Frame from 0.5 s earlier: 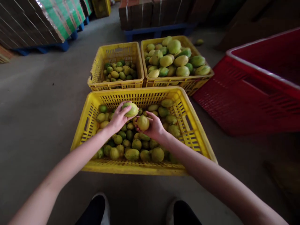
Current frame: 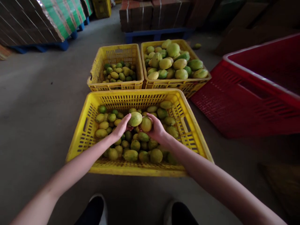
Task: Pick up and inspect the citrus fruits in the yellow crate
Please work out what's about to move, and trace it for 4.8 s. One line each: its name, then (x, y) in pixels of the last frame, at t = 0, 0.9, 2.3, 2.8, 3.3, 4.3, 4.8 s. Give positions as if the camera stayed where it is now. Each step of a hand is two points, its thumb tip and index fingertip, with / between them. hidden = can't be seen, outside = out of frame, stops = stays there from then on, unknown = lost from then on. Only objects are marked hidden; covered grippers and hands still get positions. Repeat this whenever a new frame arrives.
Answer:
yellow citrus fruit: (146, 124) (142, 118) (139, 119) (137, 126) (137, 128) (139, 120) (145, 122)
yellow-green citrus fruit: (135, 119) (127, 120) (125, 123) (127, 124) (128, 125) (127, 120) (123, 119)
left hand: (130, 113)/(136, 115) (122, 107)/(132, 113) (119, 115)/(128, 114) unknown
right hand: (145, 113)/(142, 117) (141, 113)/(142, 114) (136, 127)/(139, 113) (136, 119)/(135, 126) (136, 121)/(135, 127) (137, 121)/(139, 116) (145, 111)/(142, 116)

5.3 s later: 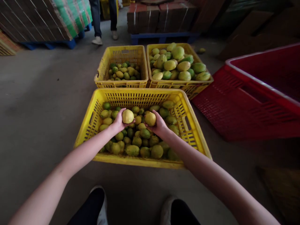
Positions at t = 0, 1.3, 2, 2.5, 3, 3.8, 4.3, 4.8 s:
yellow citrus fruit: (150, 119) (146, 119) (135, 114) (126, 111) (126, 112) (126, 116) (128, 114) (129, 112)
yellow-green citrus fruit: (127, 116) (127, 117) (129, 119) (130, 124) (137, 120) (139, 117) (140, 120) (143, 116)
left hand: (125, 109)/(131, 110) (123, 109)/(131, 109) (128, 111)/(133, 108) (122, 104)/(128, 103) unknown
right hand: (152, 111)/(147, 114) (148, 112)/(142, 115) (131, 119)/(132, 110) (126, 133)/(128, 115) (131, 126)/(136, 113) (135, 122)/(140, 109) (142, 113)/(134, 119) (139, 113)/(140, 114)

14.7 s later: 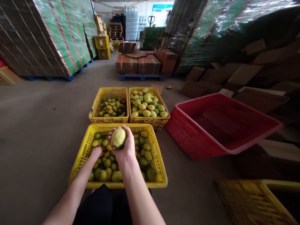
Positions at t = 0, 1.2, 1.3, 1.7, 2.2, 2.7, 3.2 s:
pale green citrus fruit: (118, 137) (119, 136) (119, 133) (121, 139) (115, 146) (114, 136) (110, 129)
bright yellow citrus fruit: hidden (96, 132) (95, 132) (99, 139) (92, 147) (96, 136) hidden
right hand: (122, 126)/(120, 127) (123, 126)/(119, 124) (123, 127)/(119, 123) (125, 128)/(120, 124) (120, 133)/(113, 129) (121, 128)/(117, 127) (114, 124)/(113, 124)

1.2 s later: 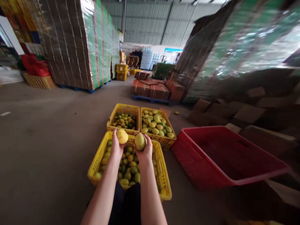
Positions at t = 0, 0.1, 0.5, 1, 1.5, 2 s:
pale green citrus fruit: (140, 142) (140, 140) (143, 143) (143, 144) (138, 140) (136, 135)
bright yellow citrus fruit: (122, 136) (120, 136) (128, 140) (129, 142) (122, 139) hidden
left hand: (116, 128)/(121, 130) (114, 128)/(119, 131) (121, 131)/(129, 132) (124, 132)/(132, 135) (117, 135)/(122, 131) unknown

